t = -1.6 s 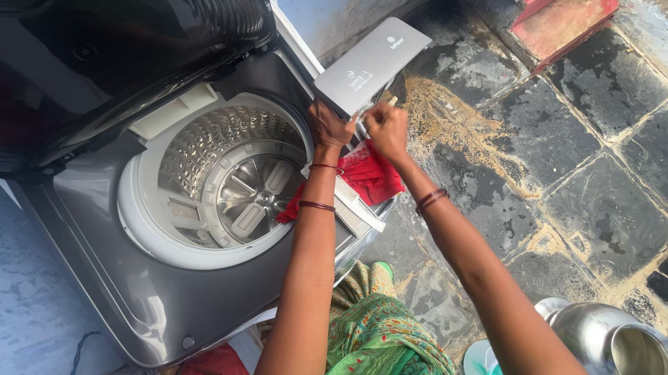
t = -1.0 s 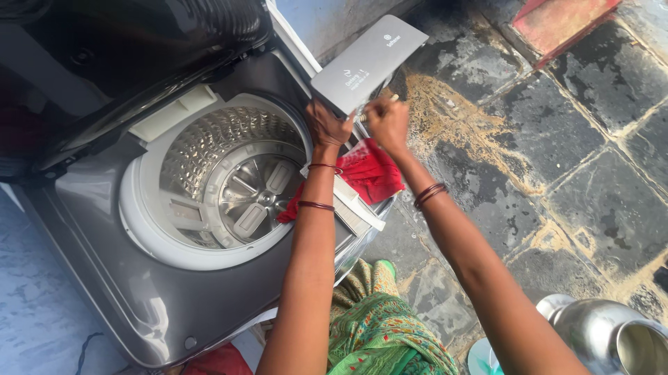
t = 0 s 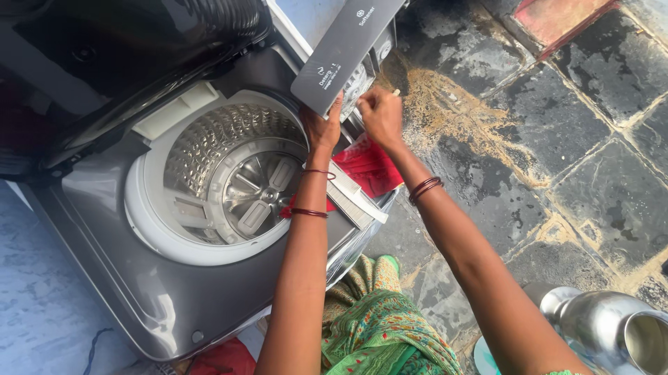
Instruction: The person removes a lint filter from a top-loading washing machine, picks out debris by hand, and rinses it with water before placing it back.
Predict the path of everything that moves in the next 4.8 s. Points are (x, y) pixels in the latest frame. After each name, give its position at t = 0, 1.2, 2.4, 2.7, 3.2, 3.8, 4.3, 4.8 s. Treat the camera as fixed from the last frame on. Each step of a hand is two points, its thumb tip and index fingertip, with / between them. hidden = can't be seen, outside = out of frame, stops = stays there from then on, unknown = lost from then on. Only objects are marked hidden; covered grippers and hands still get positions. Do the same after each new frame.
grey detergent dispenser drawer: (352, 56) (356, 58) (383, 87) (386, 73) (347, 58) (373, 51) (356, 72) (374, 40)
left hand: (340, 93)/(333, 89) (343, 99)/(339, 103) (357, 93)/(379, 64) (351, 77)/(359, 45) (300, 64)/(308, 59) (325, 49)/(332, 38) (294, 87)/(291, 78) (297, 83)/(289, 78)
right hand: (360, 101)/(362, 101) (346, 115)/(346, 115) (352, 136)/(354, 135) (354, 135)/(358, 133) (422, 117)/(421, 114) (413, 79)/(419, 45) (401, 85)/(404, 66) (393, 74)/(415, 54)

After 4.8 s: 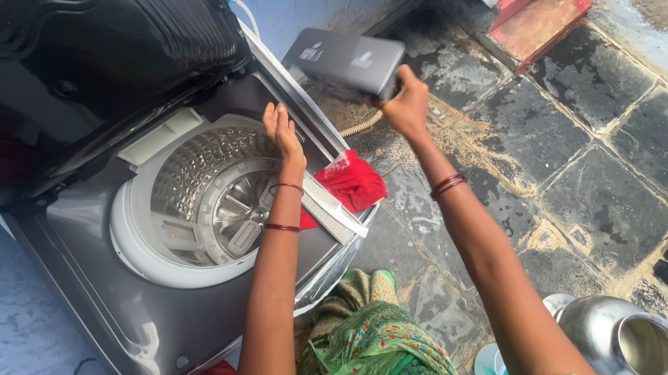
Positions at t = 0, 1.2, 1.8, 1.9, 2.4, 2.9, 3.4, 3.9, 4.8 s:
grey detergent dispenser drawer: (345, 67) (313, 91) (320, 85) (321, 85) (323, 88) (327, 88) (327, 88) (327, 81) (335, 96)
left hand: (278, 109)/(271, 105) (288, 111)/(287, 108) (295, 111)/(297, 113) (295, 109)/(297, 113) (296, 103)/(299, 109) (301, 99)/(306, 114) (301, 99)/(303, 110) (309, 97)/(302, 100) (315, 133)/(312, 130)
right hand: (366, 97)/(386, 78) (380, 139)/(375, 140) (333, 132)/(333, 123) (333, 128)/(334, 121) (344, 122)/(338, 119) (340, 124)/(335, 121) (335, 132)/(328, 129) (361, 116)/(361, 112) (328, 145)/(336, 144)

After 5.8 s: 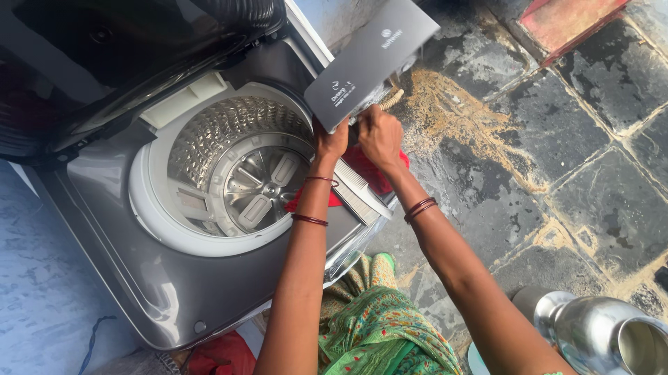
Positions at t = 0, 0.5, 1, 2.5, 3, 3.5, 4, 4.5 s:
grey detergent dispenser drawer: (372, 65) (370, 66) (372, 66) (383, 67) stops
left hand: (348, 106)/(344, 101) (348, 106)/(343, 102) (347, 105)/(344, 101) (352, 105)/(345, 94) (355, 106)/(340, 93) (357, 104)/(340, 87) (351, 102)/(345, 98) (350, 103)/(339, 91)
right hand: (363, 115)/(365, 117) (359, 119)/(360, 118) (359, 120)/(361, 120) (365, 119)/(364, 118) (374, 108)/(374, 108) (366, 113)/(367, 113) (355, 121)/(355, 120) (355, 120)/(358, 122)

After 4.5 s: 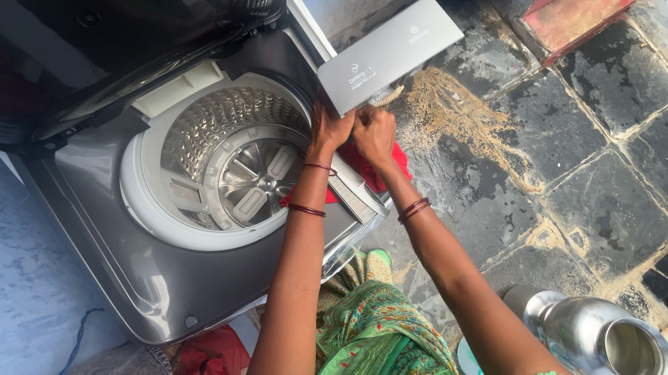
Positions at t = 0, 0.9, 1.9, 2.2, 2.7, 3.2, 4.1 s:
left hand: (353, 97)/(342, 84) (356, 98)/(350, 90) (358, 93)/(348, 83) (367, 95)/(347, 74) (363, 93)/(325, 49) (360, 91)/(335, 53) (361, 89)/(335, 51)
right hand: (357, 115)/(360, 116) (359, 114)/(358, 114) (379, 100)/(380, 98) (396, 94)/(395, 94) (376, 98)/(378, 100) (371, 106)/(368, 107) (372, 102)/(371, 102)

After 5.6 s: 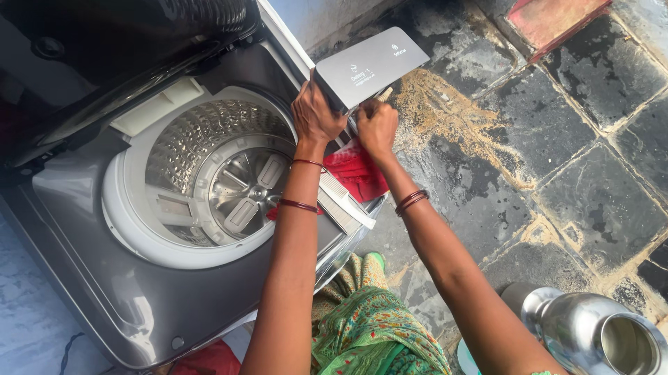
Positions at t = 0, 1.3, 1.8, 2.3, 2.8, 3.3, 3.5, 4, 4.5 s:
grey detergent dispenser drawer: (369, 71) (367, 67) (369, 70) (371, 70) (370, 72) (373, 70) (390, 76) (367, 89) (367, 66)
left hand: (341, 102)/(321, 70) (345, 102)/(318, 69) (347, 100)/(329, 72) (346, 101)/(325, 69) (344, 102)/(323, 71) (356, 90)/(328, 55) (368, 84)/(371, 56) (350, 90)/(378, 65) (334, 73)/(343, 45)
right hand: (360, 111)/(362, 109) (355, 112)/(353, 111) (362, 107)/(364, 108) (362, 111)/(363, 113) (353, 119)/(353, 116) (365, 126)/(364, 128) (349, 133)/(351, 131) stops

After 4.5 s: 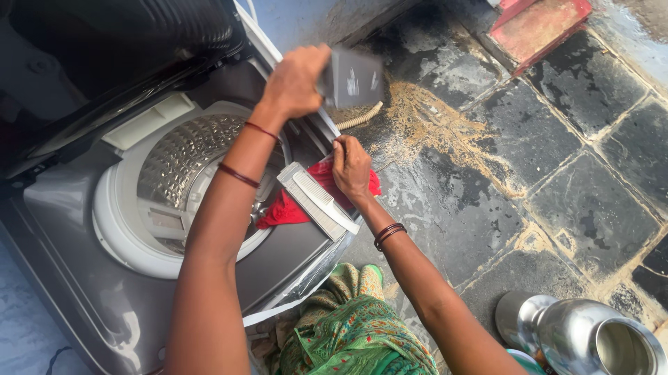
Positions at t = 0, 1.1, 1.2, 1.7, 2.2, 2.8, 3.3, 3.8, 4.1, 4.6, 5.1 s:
grey detergent dispenser drawer: (348, 79) (268, 133) (278, 130) (328, 100) (332, 107) stops
left hand: (317, 86)/(324, 61) (234, 166)/(246, 148) (241, 161)/(252, 146) (281, 101)/(303, 105) (298, 103)/(302, 115) stops
right hand: (336, 142)/(338, 141) (361, 132)/(357, 126) (362, 132)/(360, 124) (361, 136)/(362, 129) (348, 107)/(347, 101) (337, 107)/(334, 104) (336, 109)/(332, 107) (342, 113)/(335, 112) (338, 106)/(334, 106) (359, 117)/(354, 110) (336, 112)/(339, 109)

